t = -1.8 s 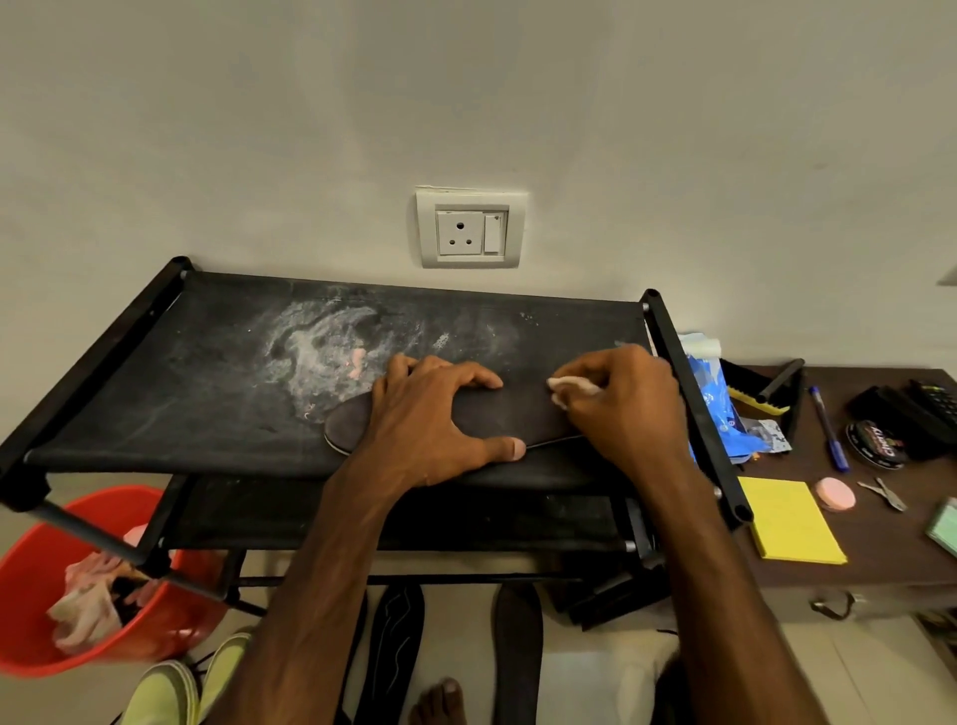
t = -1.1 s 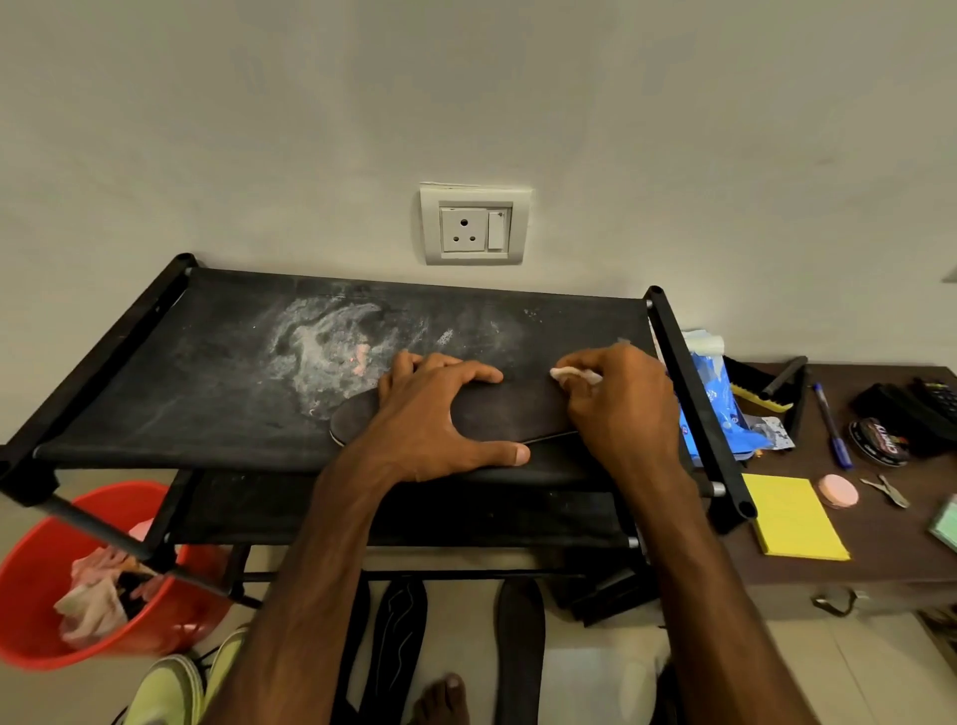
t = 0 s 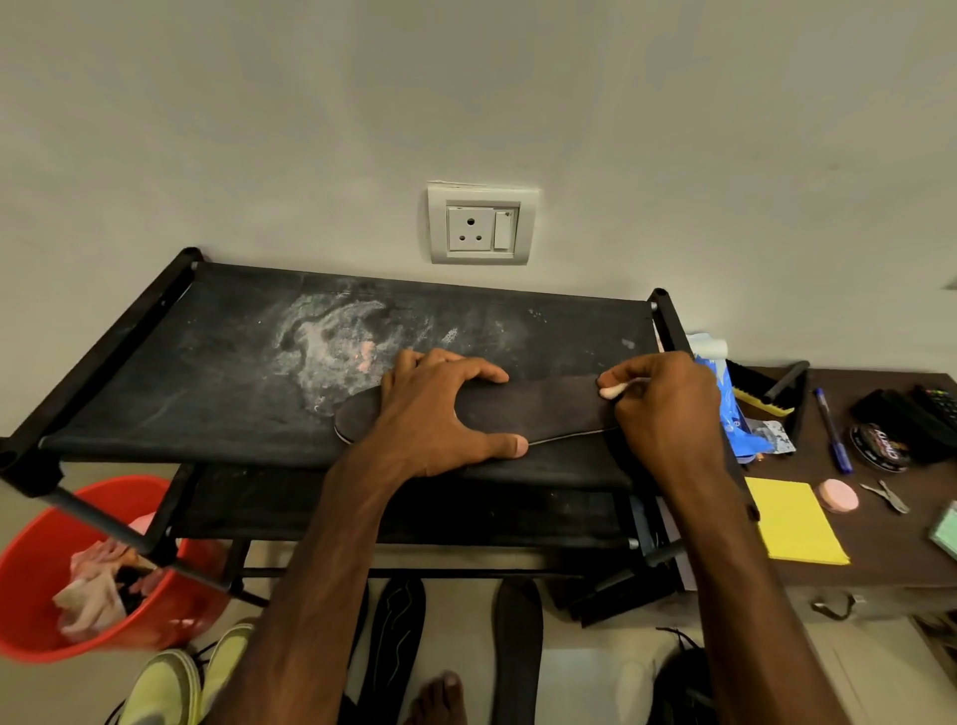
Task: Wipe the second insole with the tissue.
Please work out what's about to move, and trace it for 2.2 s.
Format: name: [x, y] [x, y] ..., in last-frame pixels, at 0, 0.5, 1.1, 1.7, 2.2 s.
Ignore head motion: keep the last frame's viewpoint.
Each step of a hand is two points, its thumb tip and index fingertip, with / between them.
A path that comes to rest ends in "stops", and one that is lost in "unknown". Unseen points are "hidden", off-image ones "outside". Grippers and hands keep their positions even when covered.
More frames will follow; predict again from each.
crumpled white tissue: [618, 390] [563, 410] [551, 396] [633, 347] [701, 482]
plain dark insole: [496, 411] [491, 418] [494, 419] [518, 303] [624, 365]
left hand: [527, 441]/[507, 374] [514, 395]/[491, 357] [476, 373]/[476, 352] [450, 323]/[368, 300] [550, 527]/[556, 512]
right hand: [627, 391]/[604, 383] [572, 423]/[550, 403] [558, 408]/[534, 381] [627, 344]/[617, 338] [662, 468]/[661, 471]

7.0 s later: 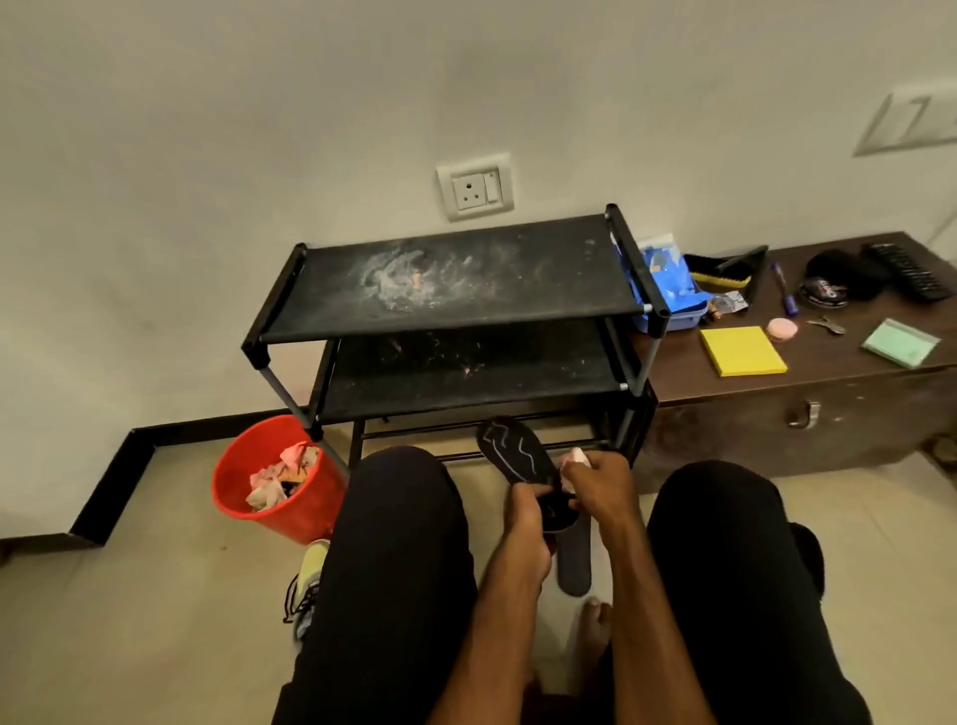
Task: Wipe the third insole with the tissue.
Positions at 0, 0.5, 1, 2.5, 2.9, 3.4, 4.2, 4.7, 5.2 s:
crumpled white tissue: [576, 460] [606, 405] [607, 249] [522, 240] [489, 255] [469, 269] [464, 285] [464, 282] [467, 264]
dark insole with chalk scribbles: [526, 469] [495, 382] [501, 247] [509, 275] stops
right hand: [566, 462]/[559, 468] [586, 411]/[570, 409] [600, 253]/[584, 238] [524, 245]/[509, 233] [478, 258]/[479, 240] [463, 268]/[456, 256] [455, 291]/[440, 292] [456, 289]/[437, 288] [454, 272]/[447, 269]

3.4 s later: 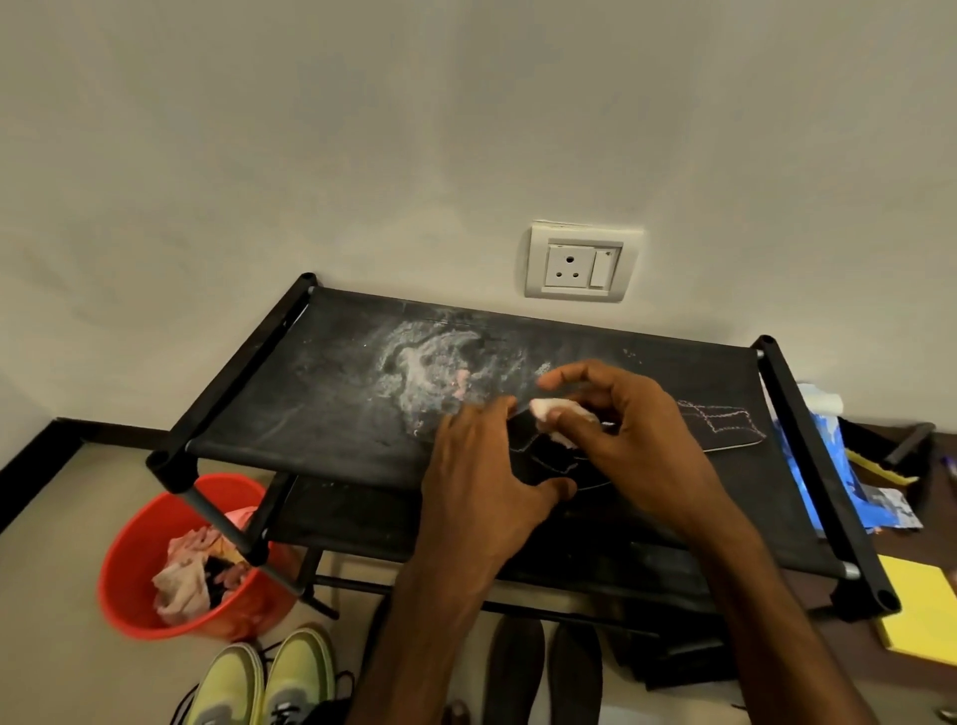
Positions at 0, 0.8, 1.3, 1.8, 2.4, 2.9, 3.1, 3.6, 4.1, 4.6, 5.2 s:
crumpled white tissue: [559, 414] [539, 426] [540, 420] [558, 404] [551, 444] [555, 433] [564, 448] [558, 442] [544, 407] [567, 449] [603, 420]
left hand: [575, 479]/[517, 392] [586, 487]/[491, 375] [584, 487]/[489, 378] [582, 486]/[495, 383] [536, 485]/[496, 384] [537, 485]/[489, 385] [542, 486]/[493, 385] [541, 483]/[495, 389] [539, 482]/[495, 390] [539, 482]/[508, 388] [570, 483]/[525, 393]
right hand: [550, 409]/[543, 387] [523, 430]/[499, 425] [524, 425]/[494, 416] [533, 411]/[522, 400] [536, 457]/[512, 454] [539, 449]/[512, 441] [545, 466]/[523, 459] [542, 456]/[523, 452] [526, 412]/[512, 404] [550, 464]/[529, 461] [570, 419]/[559, 409]

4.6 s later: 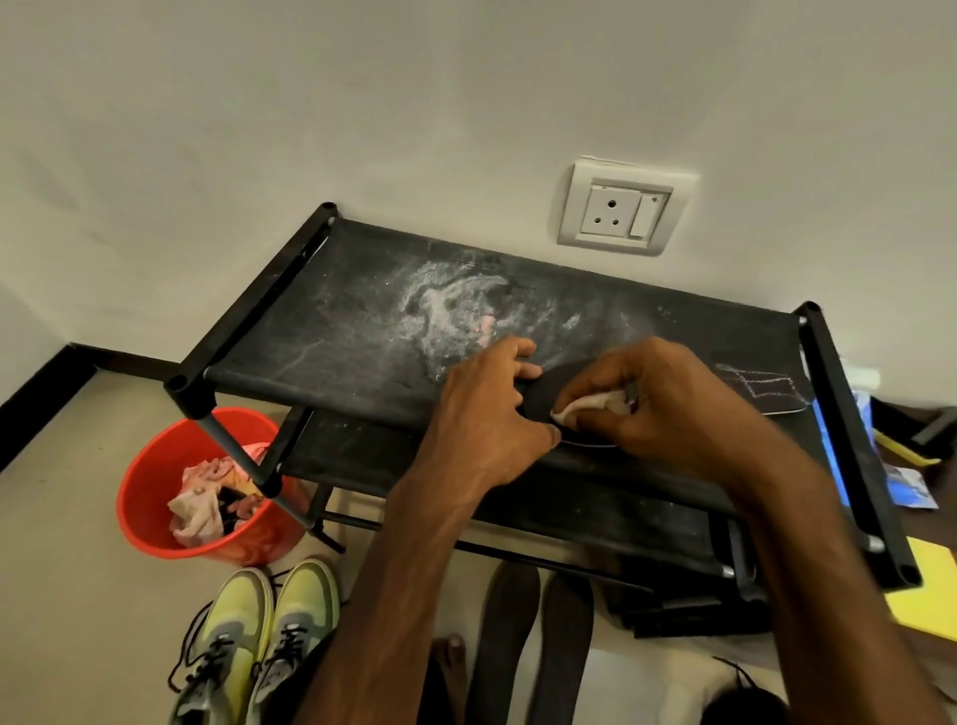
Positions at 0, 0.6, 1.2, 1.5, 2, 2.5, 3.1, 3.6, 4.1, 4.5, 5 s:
crumpled white tissue: [595, 404] [635, 377] [623, 392] [631, 413] [605, 382] [599, 388] [609, 379] [666, 370] [669, 371] [680, 422] [647, 420]
dark insole with chalk scribbles: [661, 398] [665, 400] [668, 397] [665, 398] [661, 400] [663, 405] [667, 403] [658, 401] [648, 385] [653, 379] [652, 377]
left hand: [562, 435]/[535, 339] [594, 438]/[553, 344] [594, 440]/[546, 331] [594, 443]/[549, 340] [583, 442]/[545, 337] [583, 443]/[545, 339] [583, 440]/[548, 343] [615, 447]/[555, 333] [621, 443]/[560, 341] [627, 439]/[561, 341] [619, 434]/[558, 336]
right hand: [576, 418]/[555, 414] [600, 374]/[590, 362] [595, 394]/[561, 392] [608, 422]/[573, 433] [588, 390]/[553, 386] [590, 402]/[561, 389] [584, 396]/[567, 391] [637, 374]/[629, 352] [643, 379]/[633, 360] [645, 422]/[644, 416] [619, 422]/[610, 413]

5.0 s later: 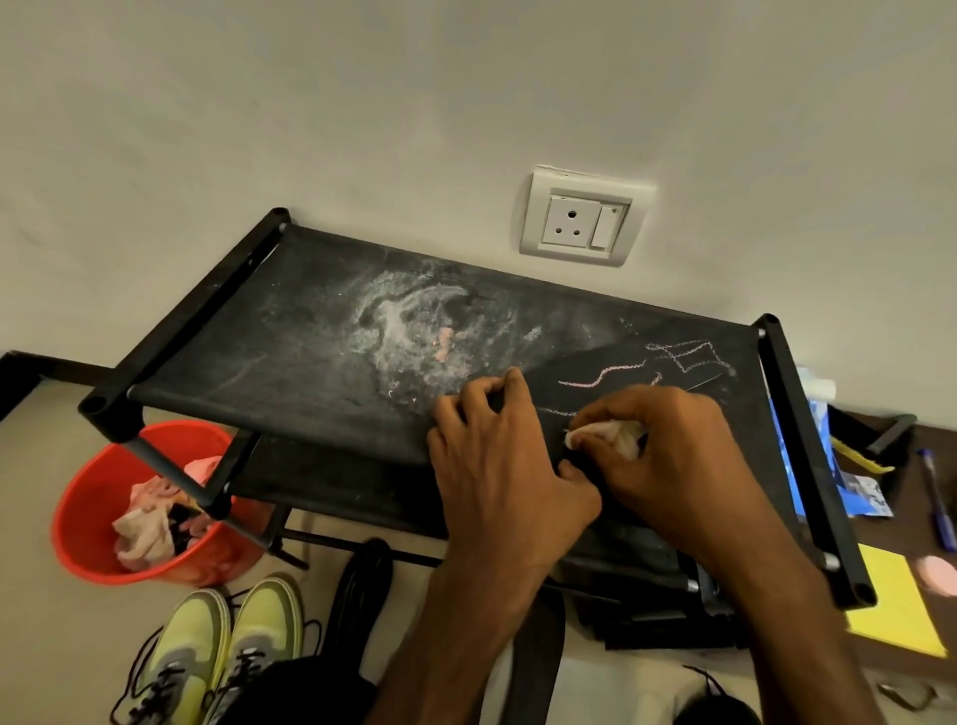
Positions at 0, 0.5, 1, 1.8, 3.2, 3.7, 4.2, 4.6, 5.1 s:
crumpled white tissue: [606, 437] [594, 429] [599, 443] [597, 420] [572, 404] [546, 369] [621, 441] [622, 437] [611, 420]
left hand: [577, 451]/[516, 349] [575, 452]/[515, 353] [574, 453]/[517, 359] [568, 454]/[513, 357] [575, 457]/[518, 365] [574, 459]/[525, 378] [576, 457]/[520, 361] [592, 462]/[525, 360] [592, 461]/[541, 350]
right hand: [578, 438]/[568, 429] [564, 432]/[555, 421] [568, 447]/[556, 437] [569, 423]/[562, 409] [551, 414]/[535, 407] [531, 369]/[518, 363] [593, 439]/[582, 434] [591, 431]/[585, 422] [586, 416]/[583, 404]

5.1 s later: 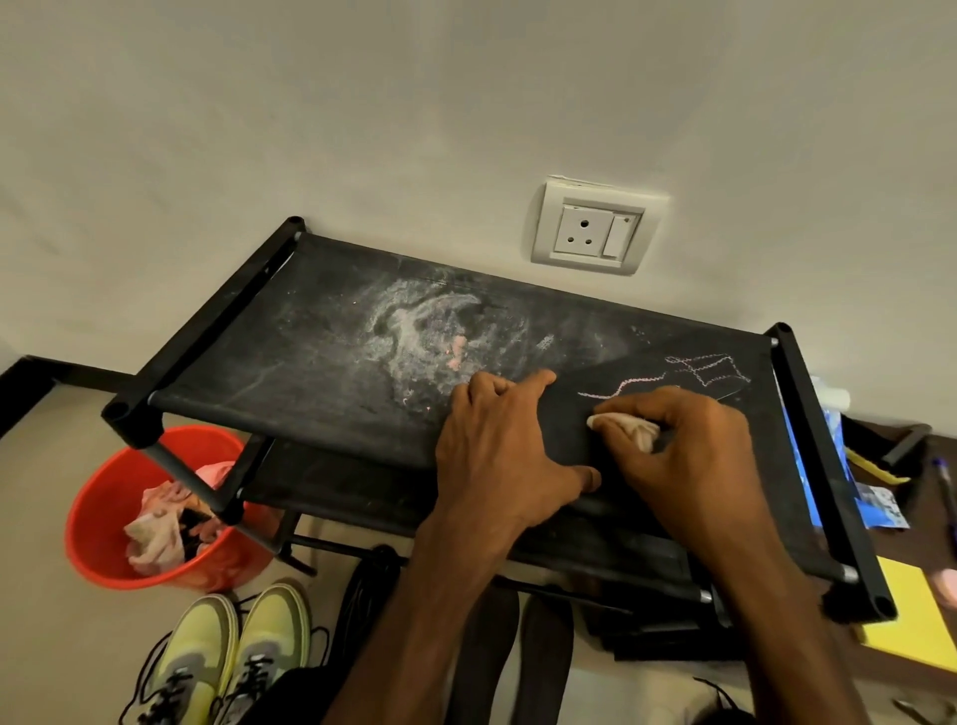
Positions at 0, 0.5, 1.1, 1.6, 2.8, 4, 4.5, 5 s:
crumpled white tissue: [625, 429] [613, 420] [608, 433] [653, 427] [601, 377] [611, 379] [668, 458] [694, 422]
right hand: [600, 425]/[597, 413] [590, 415]/[585, 403] [583, 429]/[576, 419] [624, 423]/[622, 419] [580, 375]/[571, 367] [589, 377]/[579, 371] [643, 459]/[637, 463] [662, 405]/[671, 408]

